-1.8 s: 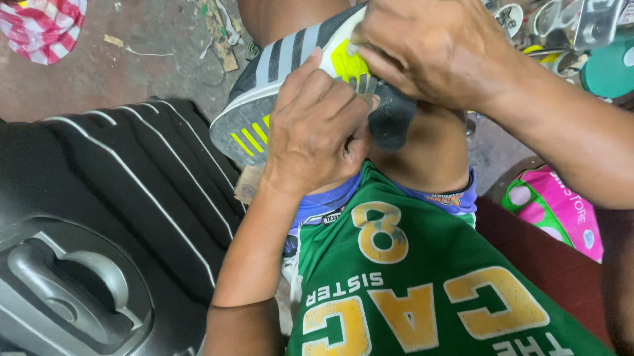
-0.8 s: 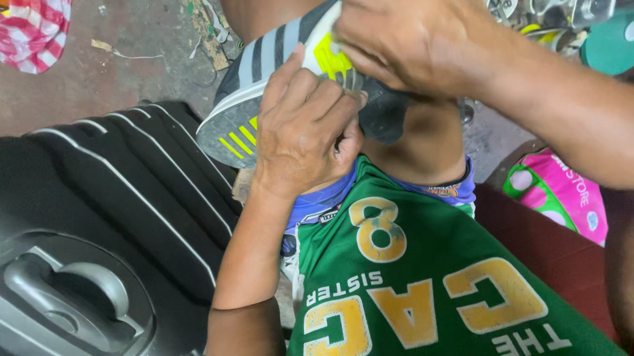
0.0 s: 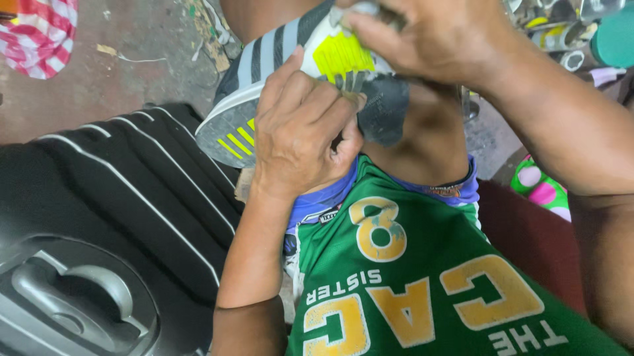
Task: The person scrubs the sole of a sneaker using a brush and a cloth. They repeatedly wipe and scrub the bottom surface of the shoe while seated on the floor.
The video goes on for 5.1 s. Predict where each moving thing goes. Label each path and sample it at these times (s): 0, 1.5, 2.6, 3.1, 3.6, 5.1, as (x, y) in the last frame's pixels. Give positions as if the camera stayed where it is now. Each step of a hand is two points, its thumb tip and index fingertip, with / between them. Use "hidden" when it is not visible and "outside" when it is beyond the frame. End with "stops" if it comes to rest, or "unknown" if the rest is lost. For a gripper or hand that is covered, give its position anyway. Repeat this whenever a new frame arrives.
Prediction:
small gray cloth: (342, 15) (367, 64) (353, 19) (361, 53) (367, 7) (331, 11)
left hand: (351, 115)/(355, 106) (347, 115)/(349, 97) (346, 112)/(350, 89) (349, 118)/(351, 100) (347, 120)/(352, 104) (340, 115)/(345, 104)
right hand: (368, 32)/(364, 9) (377, 62)/(382, 49) (367, 32)/(369, 14) (375, 49)/(382, 42) (357, 18)/(362, 3) (361, 34)/(358, 18)

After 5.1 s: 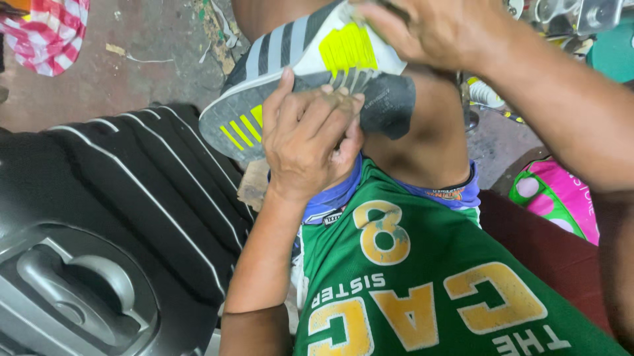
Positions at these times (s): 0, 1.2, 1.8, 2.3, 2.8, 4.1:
gray striped sneaker with neon yellow sole patches: (302, 77) (312, 71) (308, 74) (305, 72) (313, 73) outside
small gray cloth: (349, 12) (374, 49) (368, 54) (354, 32) (341, 10) outside
left hand: (353, 113)/(359, 102) (358, 112)/(359, 103) (357, 110)/(358, 100) (358, 113)/(360, 99) (359, 114)/(362, 100) outside
right hand: (376, 35)/(374, 20) (394, 59)/(386, 53) (375, 60)/(378, 55) unknown

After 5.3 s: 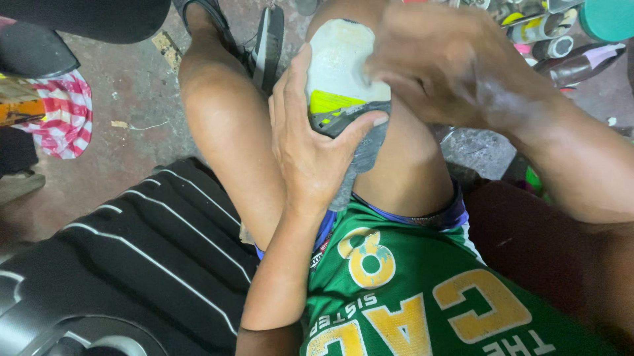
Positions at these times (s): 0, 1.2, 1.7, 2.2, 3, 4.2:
gray striped sneaker with neon yellow sole patches: (345, 107) (354, 111) (358, 109) (357, 105) (352, 107) (345, 106)
small gray cloth: (367, 71) (408, 103) (395, 79) (381, 102) (401, 100) (360, 100)
left hand: (381, 116)/(302, 49) (388, 123)/(312, 42) (391, 125)/(319, 45) (394, 125)/(320, 44) (388, 121)/(311, 46) (384, 115)/(310, 46)
right hand: (381, 81)/(376, 70) (416, 96)/(418, 86) (409, 88)/(403, 75) (402, 104)/(394, 96) (425, 93)/(423, 82) (378, 95)/(379, 87)

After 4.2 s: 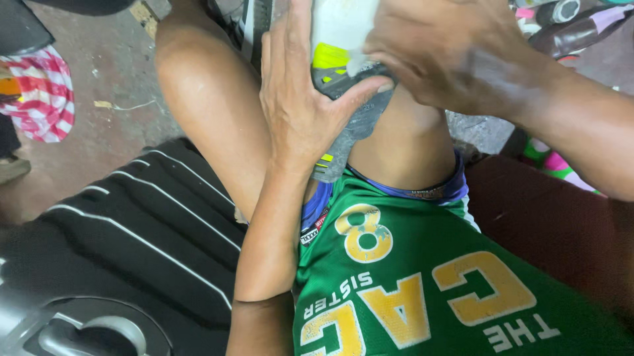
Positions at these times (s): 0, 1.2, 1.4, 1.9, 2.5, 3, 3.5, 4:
small gray cloth: (359, 64) (352, 67) (351, 68) (360, 75) (391, 74) (383, 68) (391, 49) (378, 60)
left hand: (384, 82)/(302, 0) (380, 94)/(289, 9) (381, 91)/(293, 3) (385, 92)/(305, 9) (386, 93)/(307, 4) (383, 89)/(312, 6) (379, 89)/(297, 6) (379, 89)/(299, 5)

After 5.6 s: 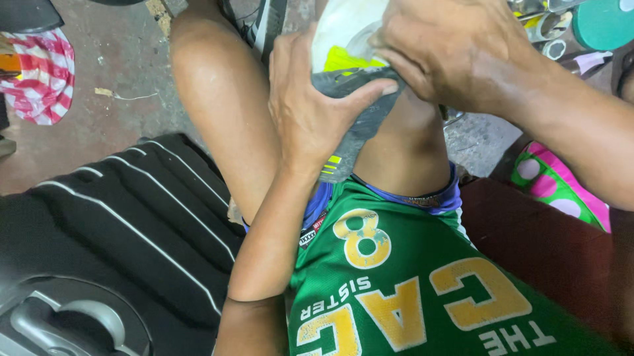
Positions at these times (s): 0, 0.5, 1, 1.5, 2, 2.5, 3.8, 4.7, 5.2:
gray striped sneaker with neon yellow sole patches: (352, 75) (361, 85) (373, 70) (364, 42) (356, 49) (372, 41) (371, 48) (369, 51) (354, 39)
small gray cloth: (369, 44) (381, 21) outside outside outside outside hidden hidden outside
left hand: (388, 84)/(316, 18) (384, 105)/(332, 34) (390, 93)/(351, 7) (387, 66)/outside (380, 60)/outside (386, 66)/outside (383, 70)/outside (381, 71)/outside (381, 67)/outside
right hand: (389, 49)/(399, 37) (356, 40)/(365, 25) (421, 20)/outside (395, 2)/outside outside outside unknown

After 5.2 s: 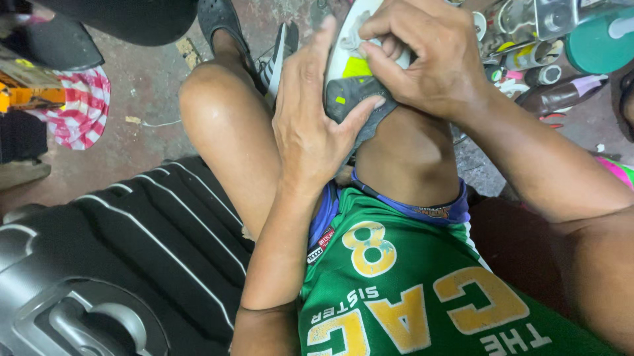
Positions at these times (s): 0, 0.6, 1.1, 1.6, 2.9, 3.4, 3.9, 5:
gray striped sneaker with neon yellow sole patches: (357, 83) (352, 96) (345, 97) (343, 108) (342, 107) (330, 111) (334, 113) (345, 105)
small gray cloth: (354, 38) (351, 44) (353, 59) (345, 45) hidden hidden hidden hidden
left hand: (380, 105)/(331, 35) (349, 89)/(333, 97) (349, 106)/(317, 80) (352, 120)/(311, 89) (350, 116)/(308, 83) (344, 116)/(305, 84) (339, 121)/(301, 87) (349, 117)/(306, 85)
right hand: (376, 49)/(373, 41) (370, 57)/(364, 45) (367, 64)/(366, 53) (348, 55)/(348, 44) unknown

